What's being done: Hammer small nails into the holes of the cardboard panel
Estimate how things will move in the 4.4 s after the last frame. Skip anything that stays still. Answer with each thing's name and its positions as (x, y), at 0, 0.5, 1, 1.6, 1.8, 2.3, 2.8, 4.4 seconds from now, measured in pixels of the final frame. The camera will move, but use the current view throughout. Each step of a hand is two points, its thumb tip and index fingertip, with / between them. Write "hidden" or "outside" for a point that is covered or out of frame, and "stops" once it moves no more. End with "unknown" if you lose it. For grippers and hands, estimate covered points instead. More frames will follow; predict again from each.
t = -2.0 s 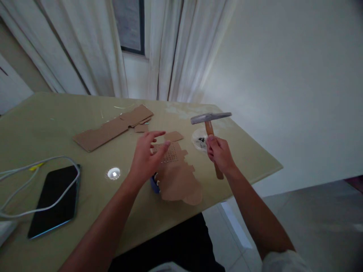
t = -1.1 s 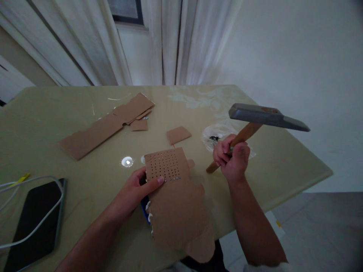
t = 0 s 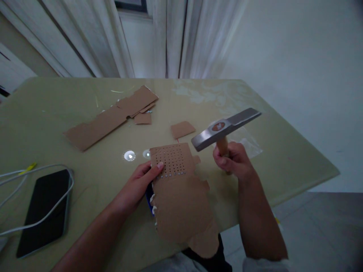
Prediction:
wooden-handled hammer: (222, 141) (201, 159) (199, 161) (197, 163) (197, 163) (198, 162) (198, 162) hidden
left hand: (168, 162)/(166, 166) (167, 161)/(164, 170) (166, 160)/(164, 171) (165, 160)/(169, 167) (166, 160)/(170, 165) (168, 164)/(172, 163) stops
right hand: (216, 159)/(220, 164) (198, 170)/(216, 173) (195, 172)/(212, 175) (196, 170)/(212, 172) (197, 169)/(211, 171) (196, 171)/(208, 170) (197, 170)/(207, 169) unknown

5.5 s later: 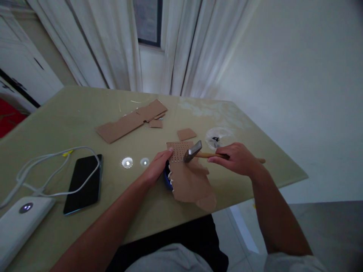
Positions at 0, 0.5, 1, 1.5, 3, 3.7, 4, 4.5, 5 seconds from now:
wooden-handled hammer: (208, 155) (214, 153) (208, 137) (199, 139) (222, 161) stops
perforated cardboard panel: (188, 175) (189, 176) (188, 174) (186, 170) (184, 157) (187, 161) (187, 161) (185, 158) (185, 156)
left hand: (176, 148)/(175, 153) (178, 147)/(179, 155) (182, 156)/(182, 156) (178, 148)/(178, 155) (168, 146)/(168, 149) (171, 149)/(168, 150) (168, 151)/(169, 151) (164, 147)/(162, 140) (169, 150)/(171, 148)
right hand: (207, 160)/(222, 163) (215, 157)/(229, 164) (208, 139)/(208, 145) (200, 143)/(201, 144) (192, 137)/(186, 135) (190, 144)/(184, 140) (188, 144)/(183, 140) (187, 143)/(184, 139) (186, 146)/(185, 141)

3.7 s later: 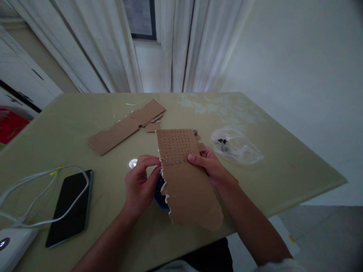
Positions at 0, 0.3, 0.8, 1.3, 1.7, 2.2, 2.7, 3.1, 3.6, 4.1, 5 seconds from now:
perforated cardboard panel: (185, 178) (185, 179) (183, 174) (182, 173) (182, 174) (183, 168) (183, 170) (186, 179) (182, 175) (180, 177) (183, 169)
small nail: hidden hidden (166, 160) (166, 162) (154, 156) (142, 151) (140, 157) hidden hidden hidden hidden
small nail: hidden hidden hidden hidden hidden (170, 156) (170, 156) (170, 156) (170, 156) (168, 168) (138, 159)
left hand: (164, 165)/(162, 165) (161, 166)/(163, 166) (156, 162)/(153, 153) (162, 165)/(164, 164) (158, 168)/(162, 172) (142, 152)/(142, 154) (146, 156)/(146, 154) (162, 167)/(166, 168) (156, 164)/(160, 157) (162, 169)/(166, 171) (136, 158)/(137, 159)
right hand: (187, 157)/(182, 149) (185, 158)/(181, 150) (184, 156)/(182, 149) (183, 159)/(183, 151) (181, 161)/(183, 152) (185, 152)/(185, 148) (185, 154)/(184, 149) (187, 161)/(184, 152) (182, 159)/(183, 150) (179, 164)/(180, 154) (186, 153)/(186, 146)

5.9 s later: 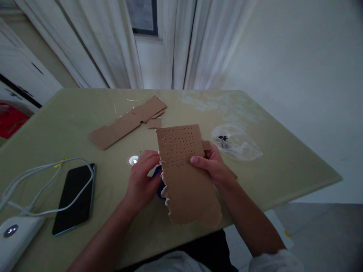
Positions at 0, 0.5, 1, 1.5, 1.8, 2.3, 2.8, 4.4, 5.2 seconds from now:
perforated cardboard panel: (186, 175) (183, 180) (183, 170) (182, 172) (182, 173) (182, 169) (183, 169) (182, 173) (181, 176)
small nail: hidden (174, 171) (175, 161) (173, 165) (156, 159) (137, 153) (135, 154) hidden hidden
left hand: (165, 165)/(169, 166) (166, 169)/(169, 168) (166, 162)/(169, 159) (167, 164)/(172, 165) (164, 173)/(170, 178) (134, 150)/(134, 151) (134, 154)/(135, 155) (162, 160)/(162, 155) (164, 170)/(172, 173)
right hand: (189, 159)/(187, 149) (184, 165)/(182, 153) (183, 160)/(184, 149) (181, 161)/(181, 150) (179, 163)/(181, 152) (185, 156)/(184, 148) (186, 157)/(185, 148) (184, 162)/(182, 150) (180, 166)/(180, 154)

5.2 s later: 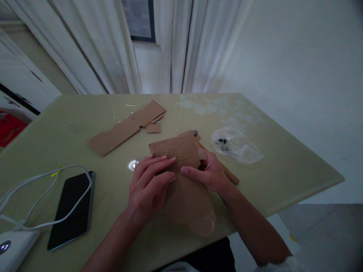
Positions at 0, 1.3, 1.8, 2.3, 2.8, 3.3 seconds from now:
perforated cardboard panel: (181, 183) (185, 181) (183, 191) (181, 183) (182, 187) (186, 200)
small nail: hidden hidden hidden (182, 171) (180, 174) (180, 179)
left hand: (165, 177)/(173, 180) (155, 162)/(158, 160) unknown
right hand: (180, 173)/(180, 160) (191, 164)/(186, 153) (191, 178)/(187, 164) (187, 171)/(183, 159) (181, 178)/(180, 161) (183, 181)/(177, 166)

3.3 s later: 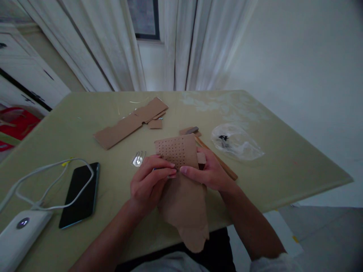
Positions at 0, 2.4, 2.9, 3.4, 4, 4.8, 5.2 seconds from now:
perforated cardboard panel: (181, 189) (174, 189) (176, 187) (177, 181) (177, 178) (177, 168) (177, 172)
small nail: hidden hidden (183, 174) (183, 174) (177, 168) (133, 153) (137, 155)
right hand: (180, 172)/(175, 158) (185, 179)/(178, 163) (187, 175)/(181, 161) (185, 170)/(181, 154) (178, 173)/(176, 156) (189, 154)/(187, 147) (189, 157)/(187, 148)

